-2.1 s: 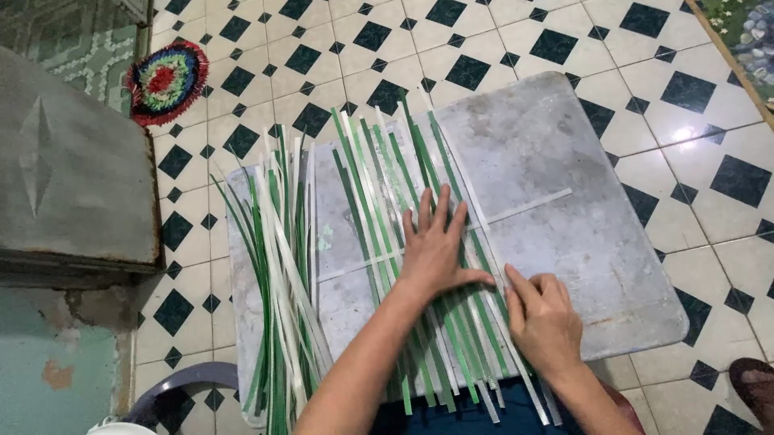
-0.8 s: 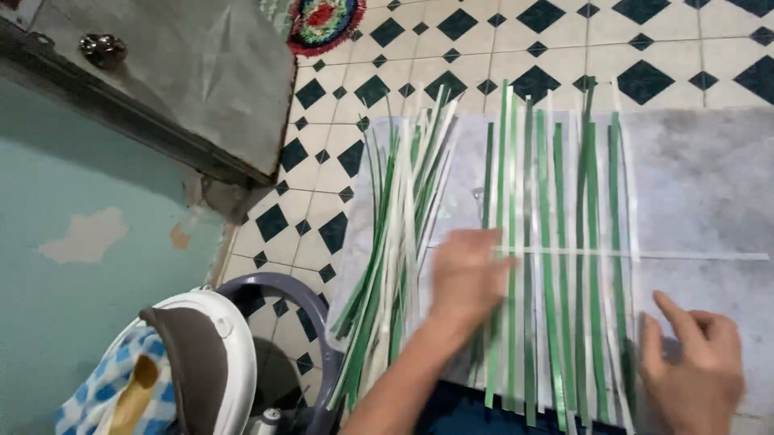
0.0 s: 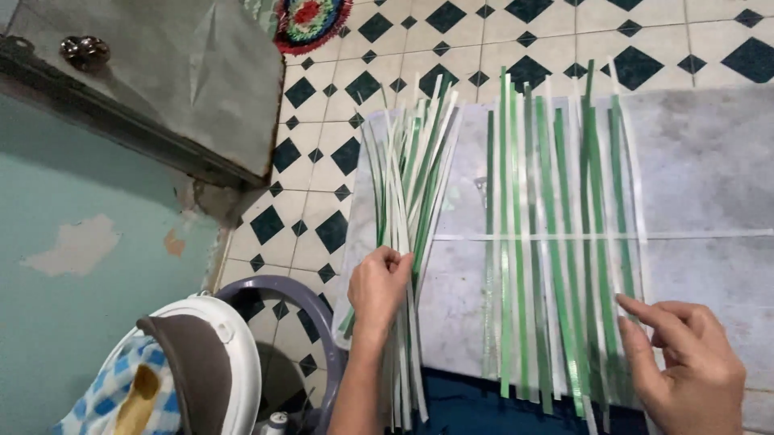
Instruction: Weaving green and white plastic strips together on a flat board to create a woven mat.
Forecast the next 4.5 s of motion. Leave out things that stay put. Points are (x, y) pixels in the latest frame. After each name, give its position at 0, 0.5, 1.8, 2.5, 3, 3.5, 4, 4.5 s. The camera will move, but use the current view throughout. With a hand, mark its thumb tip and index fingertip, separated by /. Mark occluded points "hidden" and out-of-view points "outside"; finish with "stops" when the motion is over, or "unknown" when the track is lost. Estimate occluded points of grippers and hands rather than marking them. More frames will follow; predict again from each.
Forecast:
dark green plastic strip: hidden hidden (385, 242) (481, 168) (751, 311) (709, 331) (771, 383) (706, 383)
left hand: (405, 258)/(401, 273) (409, 269)/(397, 273) (379, 255)/(373, 253) (488, 250)/(480, 238) (658, 275)/(655, 206) (644, 281)/(637, 206) (639, 283)/(630, 209) (640, 285)/(632, 211)
right hand: (622, 324)/(626, 298) (420, 274)/(420, 277) (404, 280)/(410, 288) (527, 299)/(503, 271) (761, 410)/(751, 381) outside outside outside

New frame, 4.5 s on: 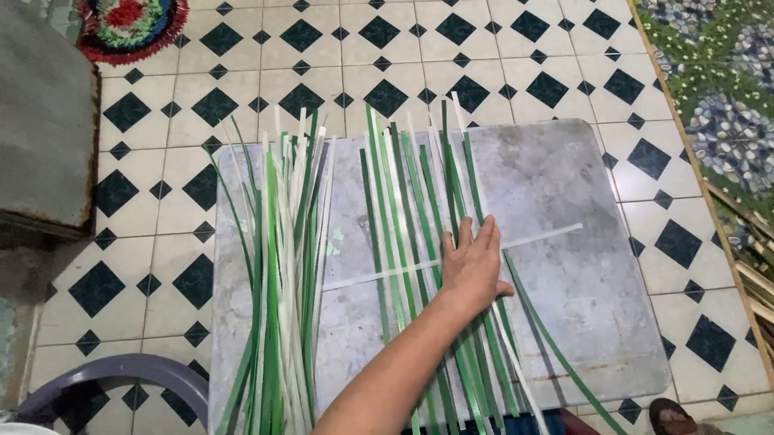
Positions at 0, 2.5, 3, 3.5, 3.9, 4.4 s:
dark green plastic strip: (556, 350) hidden hidden (561, 320) (541, 290) (544, 289)

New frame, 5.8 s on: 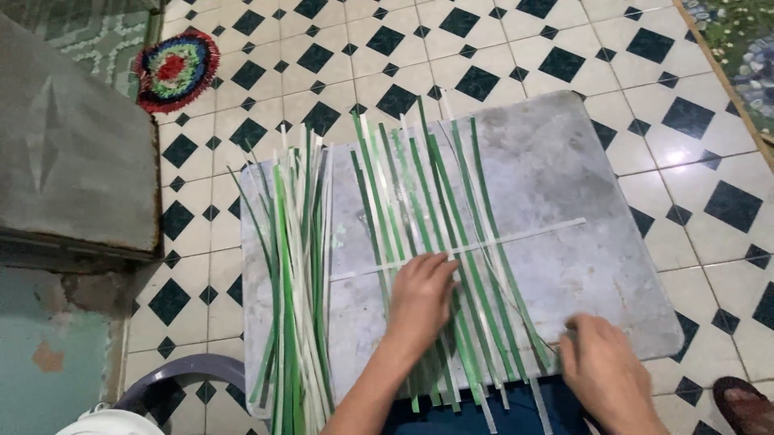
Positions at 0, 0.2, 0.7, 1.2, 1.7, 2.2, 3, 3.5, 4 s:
light green plastic strip: hidden hidden hidden hidden hidden hidden (280, 259) (382, 142) (489, 90)
left hand: (446, 286)/(458, 261) (452, 265)/(488, 239) (456, 257)/(482, 242) (490, 260)/(480, 241) (483, 269)/(481, 238) (477, 267)/(469, 240) (282, 274)/(278, 272) (393, 130)/(382, 139) (495, 94)/(484, 95)
right hand: (561, 338)/(568, 333) (593, 376)/(609, 377) (568, 400)/(588, 401) (502, 286)/(494, 251) (505, 290)/(494, 256) (506, 289)/(496, 256) (508, 306)/(498, 274) (479, 273)/(444, 246) (552, 130)/(542, 118)

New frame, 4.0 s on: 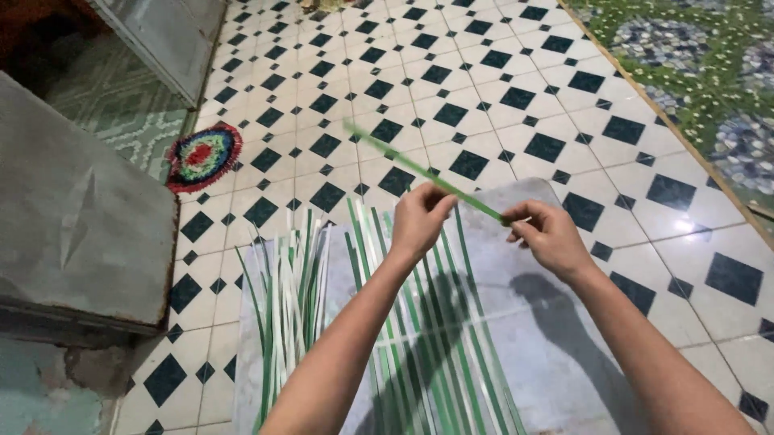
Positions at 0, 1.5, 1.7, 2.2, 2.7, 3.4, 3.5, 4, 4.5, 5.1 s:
light green plastic strip: (453, 191) (506, 210) (514, 216) (528, 221) (528, 224) (514, 226) stops
left hand: (455, 196)/(449, 195) (382, 223)/(378, 217) (376, 220)/(376, 225) (390, 232)/(384, 213) (376, 211)/(384, 196) (362, 210)/(373, 211) (364, 210)/(375, 210) (354, 205)/(356, 202) (347, 214)/(362, 202) (350, 214)/(364, 210)
right hand: (513, 223)/(503, 213) (495, 208)/(487, 206) (501, 211)/(493, 212) (511, 215)/(504, 212) (506, 218)/(499, 222) stops

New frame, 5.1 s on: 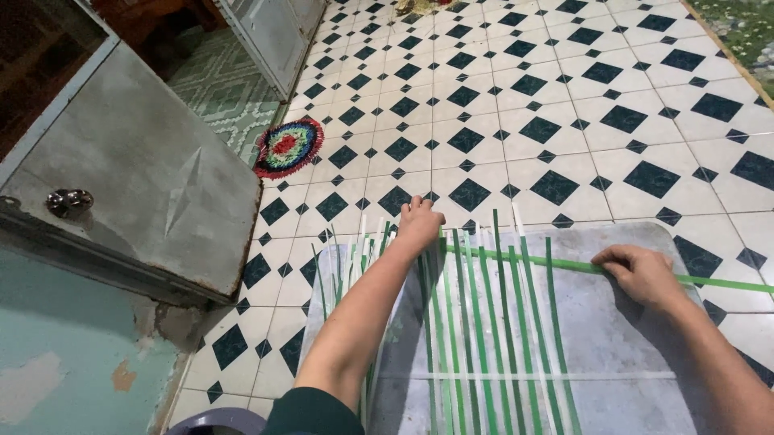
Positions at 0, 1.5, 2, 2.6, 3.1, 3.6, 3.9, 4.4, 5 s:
light green plastic strip: (611, 269) (592, 272) (593, 275) (588, 280) (567, 293) (560, 293) (561, 295) (544, 304) (537, 324)
left hand: (428, 227)/(443, 224) (435, 218)/(437, 215) (423, 266)/(416, 255) (423, 277)/(407, 262) outside/(507, 368) outside/(571, 400) outside/(560, 397) outside/(559, 398) outside/(559, 399)
right hand: (607, 265)/(593, 263) (586, 267)/(575, 260) (625, 280)/(620, 273) (613, 283)/(608, 279) (609, 293)/(602, 283) (612, 298)/(604, 291) (613, 300)/(602, 292) (581, 306)/(574, 301) (576, 322)/(568, 321)

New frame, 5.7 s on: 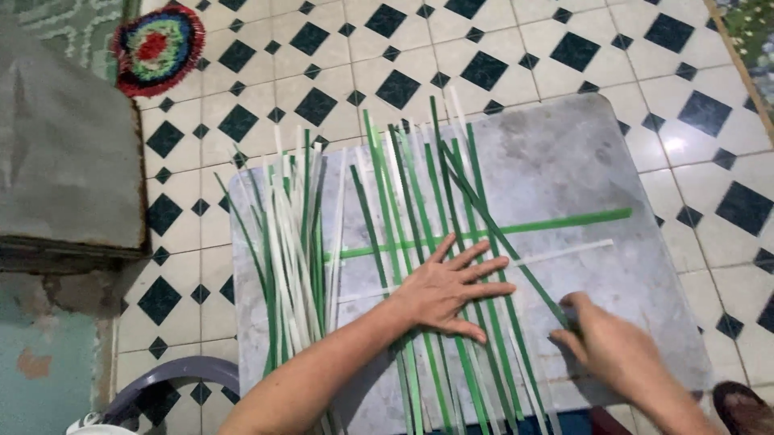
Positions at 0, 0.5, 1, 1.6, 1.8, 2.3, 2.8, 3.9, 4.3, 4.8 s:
dark green plastic strip: (532, 280) (518, 271) stops
light green plastic strip: (481, 234) (481, 234) (485, 237) (481, 239) (481, 238) (481, 246) (493, 255) (490, 251) (490, 245) (493, 254)
left hand: (482, 342)/(516, 285) (485, 347)/(511, 288) (490, 349)/(499, 286) (491, 345)/(520, 291) (487, 344)/(516, 289) (488, 344)/(517, 289) (495, 348)/(523, 295) (491, 343)/(515, 288) (498, 346)/(508, 293) (501, 340)/(518, 288)
right hand: (551, 330)/(565, 307) (498, 282)/(502, 273) (430, 238)/(435, 247) (456, 237)/(463, 238) (528, 212)/(532, 207) (533, 239)/(538, 235) (410, 229)/(383, 221) (403, 262)/(411, 261) (489, 238)/(490, 239) (496, 251)/(491, 248)

